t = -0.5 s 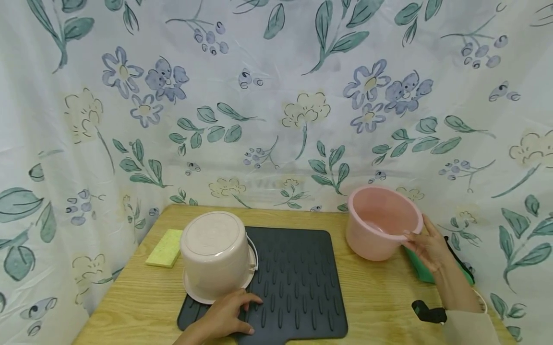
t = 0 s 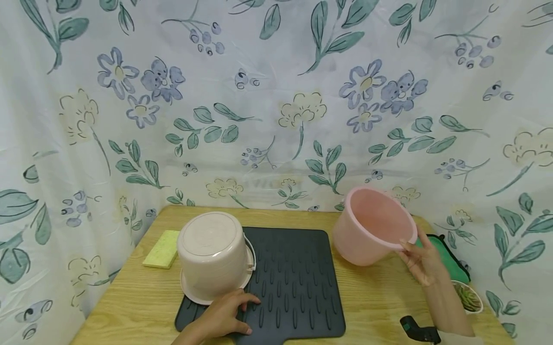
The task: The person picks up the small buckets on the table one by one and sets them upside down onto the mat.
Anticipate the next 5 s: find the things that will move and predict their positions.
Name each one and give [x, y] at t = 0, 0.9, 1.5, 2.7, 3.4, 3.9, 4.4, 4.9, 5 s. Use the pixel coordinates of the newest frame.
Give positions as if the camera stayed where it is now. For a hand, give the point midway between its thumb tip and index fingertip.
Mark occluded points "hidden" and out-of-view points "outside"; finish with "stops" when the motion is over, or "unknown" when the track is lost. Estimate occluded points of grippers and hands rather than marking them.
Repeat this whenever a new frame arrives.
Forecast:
pink plastic bucket: [373, 227] [358, 229] [353, 237] [335, 258] [323, 252] [315, 251] [312, 254] stops
left hand: [251, 320] [251, 320] [251, 319] [261, 304] [275, 241] [268, 240] [266, 244] unknown
right hand: [404, 230] [396, 238] [392, 246] [380, 268] [371, 265] [362, 263] [357, 265] [353, 264] [352, 263]

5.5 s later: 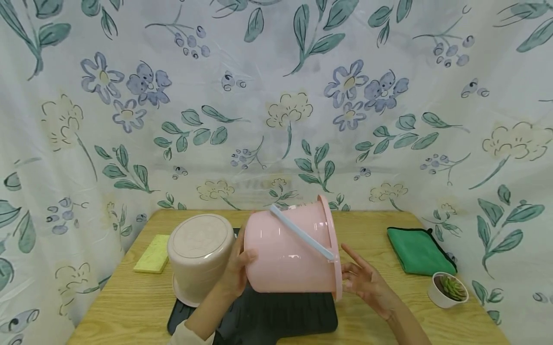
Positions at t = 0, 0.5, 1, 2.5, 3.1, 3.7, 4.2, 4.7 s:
left hand: [251, 229] [256, 232] [260, 237] [269, 243] [276, 231] [282, 227] [287, 217] [292, 214]
right hand: [340, 262] [334, 270] [329, 289] stops

